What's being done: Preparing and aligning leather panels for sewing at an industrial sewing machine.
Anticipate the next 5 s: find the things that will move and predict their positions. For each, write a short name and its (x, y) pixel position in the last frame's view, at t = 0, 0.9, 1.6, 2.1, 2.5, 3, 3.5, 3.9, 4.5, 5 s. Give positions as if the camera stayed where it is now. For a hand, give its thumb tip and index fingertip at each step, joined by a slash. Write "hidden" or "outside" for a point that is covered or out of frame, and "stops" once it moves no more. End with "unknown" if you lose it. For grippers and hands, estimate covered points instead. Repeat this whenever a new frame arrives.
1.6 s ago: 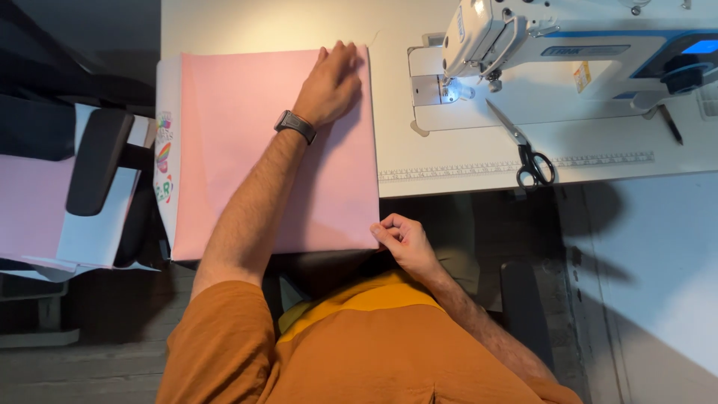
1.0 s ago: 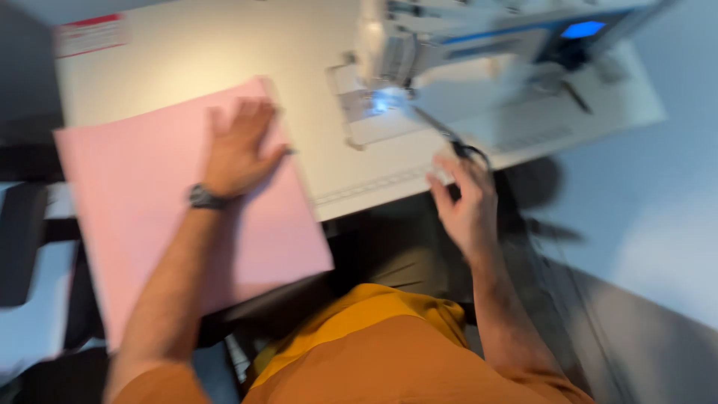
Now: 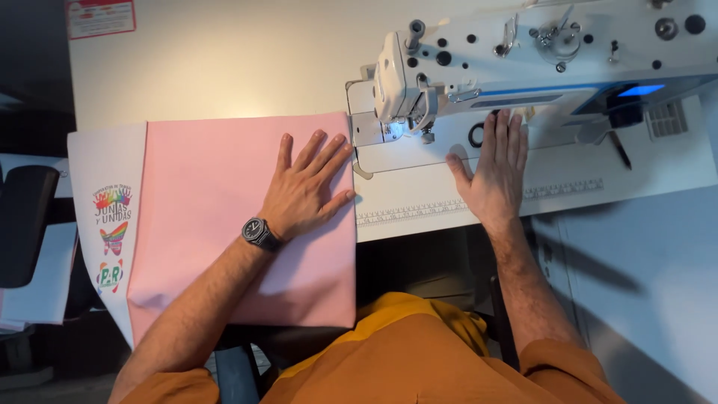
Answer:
pink leather panel with white printed and black sections: (239, 220) (285, 257) (298, 259) (302, 267) (302, 256) (299, 249) (296, 247) stops
black-handled scissors: (489, 122) (495, 143) (502, 141) stops
left hand: (352, 192)/(350, 146) (383, 216)/(377, 170) (392, 223)/(391, 174) (400, 219)/(392, 169) (402, 212)/(394, 160) (402, 210)/(392, 156) (401, 207)/(391, 152) (400, 203)/(392, 151) (396, 199)/(391, 150) (399, 201)/(389, 146)
right hand: (444, 156)/(488, 117) (449, 166)/(484, 128) (405, 272)/(410, 285) (402, 286)/(413, 301) (404, 281)/(412, 297) (405, 278)/(408, 291) (404, 275)/(408, 288) (415, 274)/(416, 285) (527, 184)/(563, 160) (535, 173)/(565, 160)

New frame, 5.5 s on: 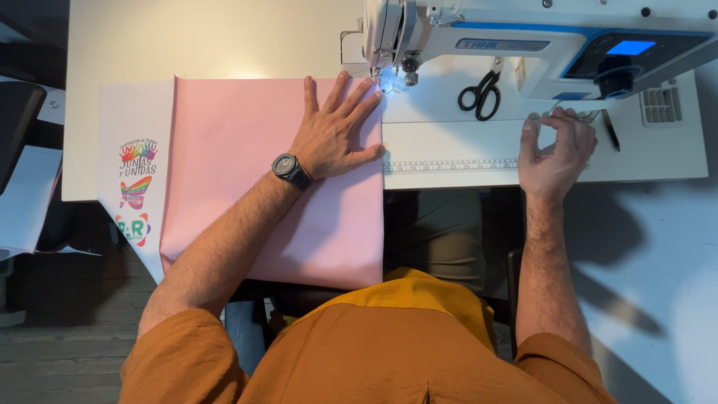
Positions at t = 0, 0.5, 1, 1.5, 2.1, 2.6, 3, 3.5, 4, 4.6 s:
pink leather panel with white printed and black sections: (270, 181) (274, 177) (273, 174) (271, 174) (271, 167) (271, 154) (271, 146) (273, 136) (278, 130) (273, 124)
left hand: (382, 151)/(376, 94) (385, 147)/(372, 95) (384, 145)/(371, 87) (383, 146)/(371, 91) (383, 133)/(372, 77) (382, 123)/(372, 63) (383, 115)/(369, 56) (383, 108)/(372, 38) (343, 186)/(337, 117) (328, 183)/(325, 114)
right hand: (530, 123)/(541, 123) (405, 231)/(409, 221) (529, 136)/(542, 124) (517, 145)/(524, 138) (377, 254)/(387, 268) (381, 246)/(382, 256) (382, 238)/(386, 249) (386, 233)/(382, 239) (386, 223)/(379, 223) (388, 221)/(384, 213)

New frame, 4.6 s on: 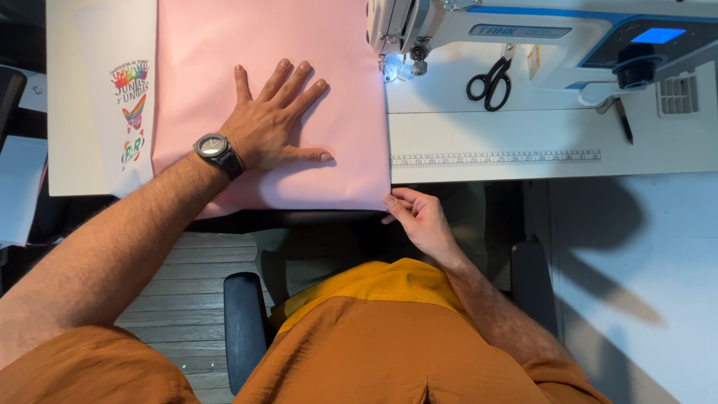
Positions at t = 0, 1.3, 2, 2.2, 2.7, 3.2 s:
pink leather panel with white printed and black sections: (267, 95) (266, 75) (269, 56) (271, 51) (269, 46) (269, 37)
left hand: (325, 161)/(323, 86) (324, 130)/(322, 56) (325, 115)/(322, 39) (323, 112)/(322, 35) (324, 105)/(321, 27) (323, 95)/(320, 17)
right hand: (387, 203)/(383, 194) (372, 210)/(385, 160) (375, 199)/(388, 145) (375, 199)/(388, 141) (376, 196)/(388, 136) (367, 197)/(387, 132)

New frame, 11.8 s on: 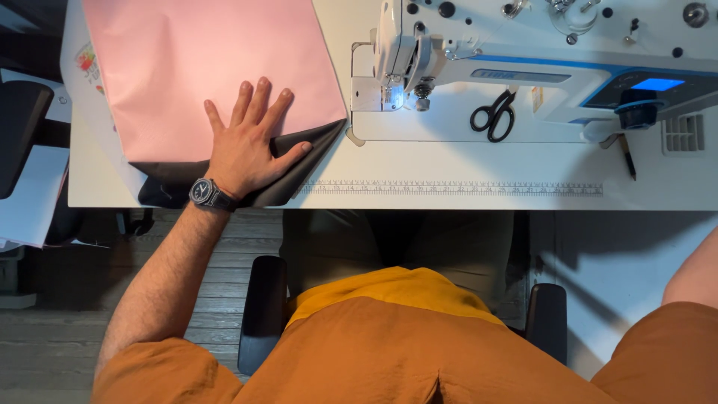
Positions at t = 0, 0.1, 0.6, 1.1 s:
pink leather panel with white printed and black sections: (208, 70) (200, 74) (170, 81) (166, 82)
black-handled scissors: (499, 108) (499, 108) (489, 98) (504, 165)
left hand: (308, 145)/(289, 91) (301, 150)/(281, 94) (280, 152)/(253, 98) (279, 158)/(263, 116)
right hand: (708, 175)/(682, 188) (696, 174)/(670, 188) (477, 116)/(489, 128) (496, 202)/(511, 205)

